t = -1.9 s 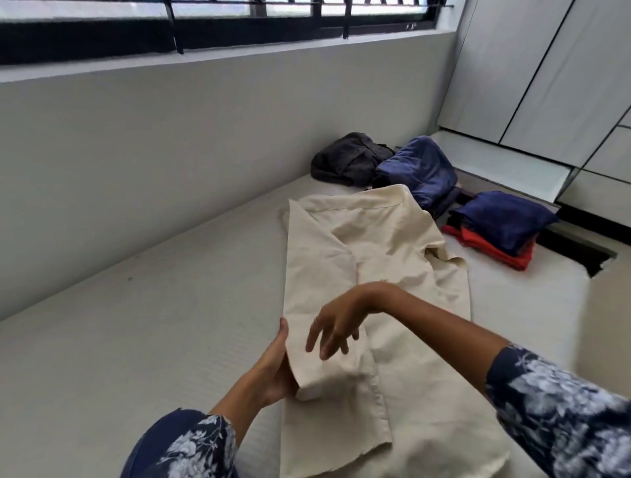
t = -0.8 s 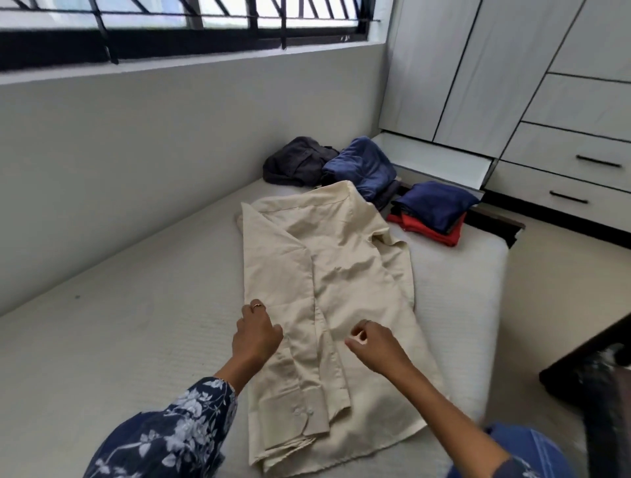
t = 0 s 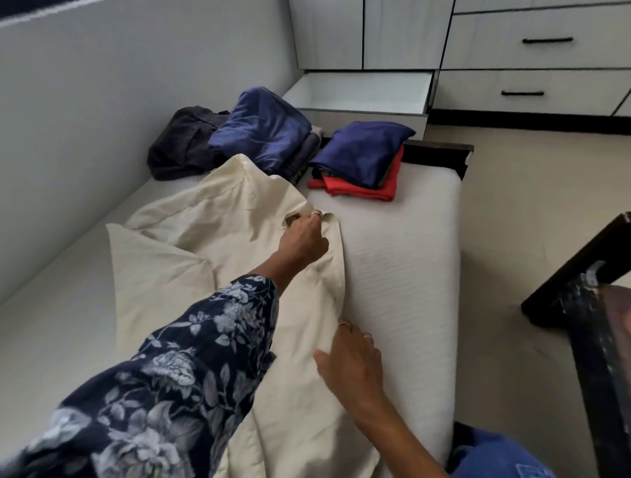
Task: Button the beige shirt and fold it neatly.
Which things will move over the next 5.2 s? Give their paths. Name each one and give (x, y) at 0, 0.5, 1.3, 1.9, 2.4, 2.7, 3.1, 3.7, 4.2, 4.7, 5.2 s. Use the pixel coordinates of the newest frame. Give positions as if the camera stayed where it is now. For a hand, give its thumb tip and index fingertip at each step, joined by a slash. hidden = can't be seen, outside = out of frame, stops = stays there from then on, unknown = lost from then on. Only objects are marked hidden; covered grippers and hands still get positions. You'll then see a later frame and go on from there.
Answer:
beige button-up shirt: (242, 271) (241, 276) (230, 306) (223, 317) (172, 307) (192, 308) (175, 293) (142, 308) (146, 388) (135, 428) (184, 379)
left hand: (321, 238)/(317, 223) (332, 244)/(327, 240) (162, 211)/(157, 233) (156, 231)/(156, 236) outside outside outside outside (91, 337)/(142, 312) (111, 364)/(141, 376) (191, 411)/(194, 398)
right hand: (313, 348)/(341, 322) (309, 353)/(320, 334) (286, 368)/(300, 343) (280, 357)/(294, 333) (197, 469)/outside (151, 417)/(180, 389) (139, 190)/(153, 205) (109, 169)/(104, 205) (169, 314)/(144, 343) (176, 438)/(156, 393) (207, 456)/(230, 399)

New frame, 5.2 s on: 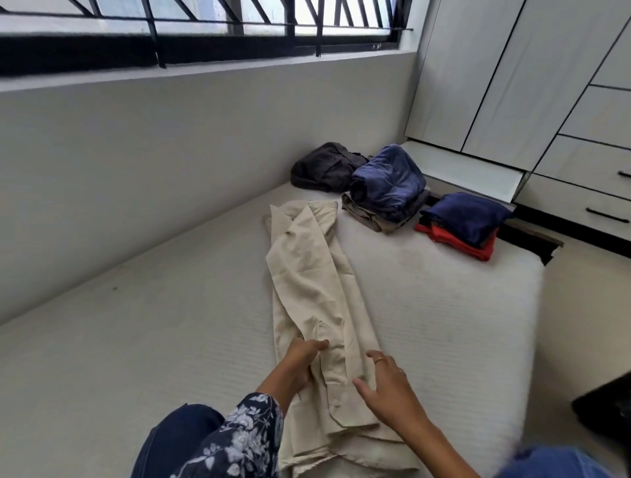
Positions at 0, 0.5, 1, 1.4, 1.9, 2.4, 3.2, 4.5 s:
beige button-up shirt: (325, 325) (326, 329) (325, 335) (331, 363) (321, 315) (312, 291) (312, 288) (324, 284)
left hand: (331, 347)/(326, 342) (330, 351)/(328, 346) (315, 379)/(280, 373) (330, 438)/(314, 422) (303, 350)/(315, 354) (270, 263)/(297, 295) (301, 343)/(288, 345) (270, 227)/(278, 250)
right hand: (351, 375)/(364, 348) (367, 385)/(370, 386) (364, 387)/(392, 386) (373, 444)/(381, 429) (374, 308)/(366, 328) (343, 261)/(332, 283) (337, 355)/(355, 335) (351, 241)/(350, 244)

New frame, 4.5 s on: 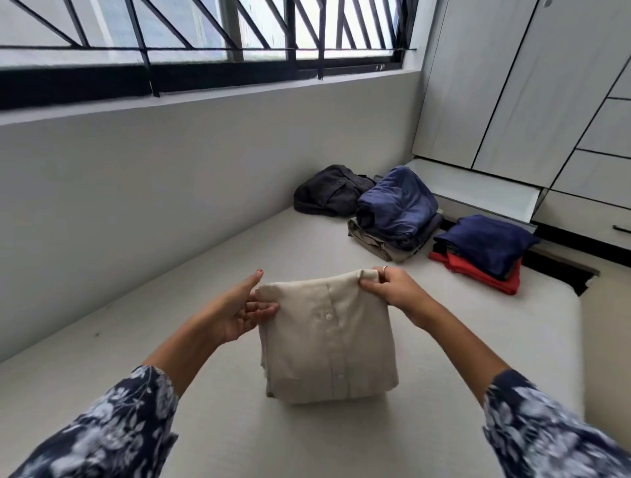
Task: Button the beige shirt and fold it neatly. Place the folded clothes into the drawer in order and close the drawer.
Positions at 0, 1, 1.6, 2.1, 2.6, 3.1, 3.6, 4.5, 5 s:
beige button-up shirt: (327, 337) (325, 344) (325, 340) (306, 305) (343, 307) (358, 367) (354, 322) (614, 137) outside
left hand: (264, 271)/(273, 298) (316, 347)/(315, 332) (283, 340)/(267, 322) (254, 340)/(274, 369) (287, 324)/(324, 331) (341, 364)/(321, 358) (326, 292)/(318, 301) (546, 111)/(550, 121) (616, 40)/(604, 58)
right hand: (359, 284)/(358, 287) (321, 342)/(322, 330) (328, 431)/(320, 368) (322, 292)/(318, 290) (373, 321)/(364, 317) (401, 352)/(428, 346) (383, 310)/(381, 308) outside outside

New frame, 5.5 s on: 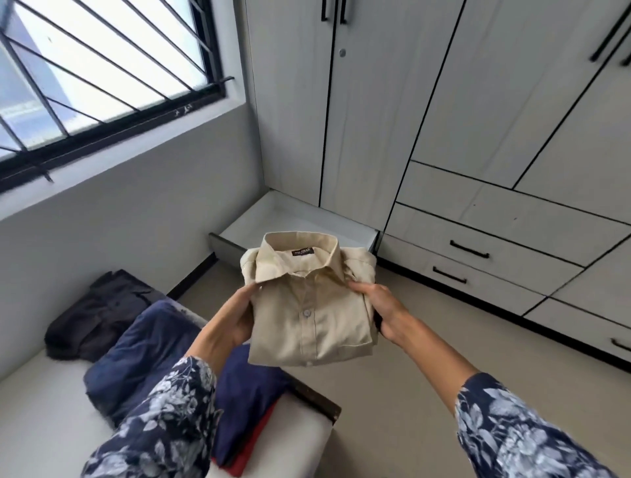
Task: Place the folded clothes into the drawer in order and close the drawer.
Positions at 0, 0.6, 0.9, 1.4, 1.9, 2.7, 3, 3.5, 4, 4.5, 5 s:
beige button-up shirt: (310, 300) (332, 236) (332, 215) (286, 199) (268, 201) (279, 229) stops
left hand: (269, 280)/(282, 283) (321, 210)/(321, 218) (326, 190)/(326, 196) (276, 179)/(273, 182) (255, 182)/(252, 186) (265, 216)/(267, 213) (270, 234)/(274, 217) (269, 234)/(273, 224) (251, 193)/(257, 184) (200, 187)/(198, 174) (152, 277)/(130, 273)
right hand: (342, 286)/(341, 286) (363, 208)/(359, 213) (358, 190)/(352, 193) (303, 177)/(300, 180) (283, 189)/(283, 191) (287, 222)/(291, 224) (275, 236)/(286, 226) (280, 240)/(283, 228) (266, 201)/(268, 196) (210, 181)/(208, 176) (170, 247)/(161, 243)

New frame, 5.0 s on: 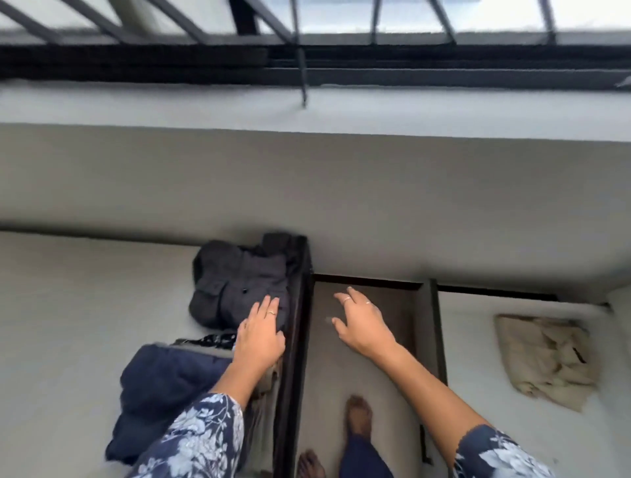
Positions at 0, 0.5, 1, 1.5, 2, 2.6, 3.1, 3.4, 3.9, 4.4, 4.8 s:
folded dark grey shirt: (242, 283) (256, 288) (258, 300) (263, 294) (303, 290) (464, 343) (548, 416) (543, 451) (560, 447) (585, 448) (600, 453)
left hand: (279, 326)/(273, 291) (232, 293)/(206, 288) (224, 273)/(214, 285) (228, 251)/(234, 272) (274, 265)/(278, 275) (509, 312)/(479, 313) outside/(577, 380) (610, 425)/(578, 416) (591, 428)/(575, 408) (605, 418)/(591, 395) outside/(628, 367)
right hand: (335, 317)/(337, 291) (253, 301)/(280, 285) (246, 282)/(275, 277) (267, 262)/(268, 269) (324, 272)/(322, 274) (544, 366)/(511, 353) outside/(604, 440) outside/(588, 473) outside (630, 476)/outside outside

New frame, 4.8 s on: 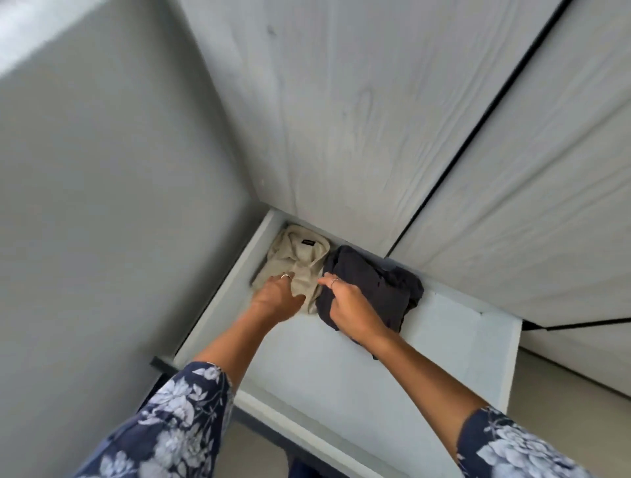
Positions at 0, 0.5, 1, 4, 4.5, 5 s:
stack of folded clothes with blue top: outside outside outside hidden hidden (278, 441)
left hand: (304, 292)/(289, 269) outside unknown
right hand: (342, 300)/(318, 279) outside unknown

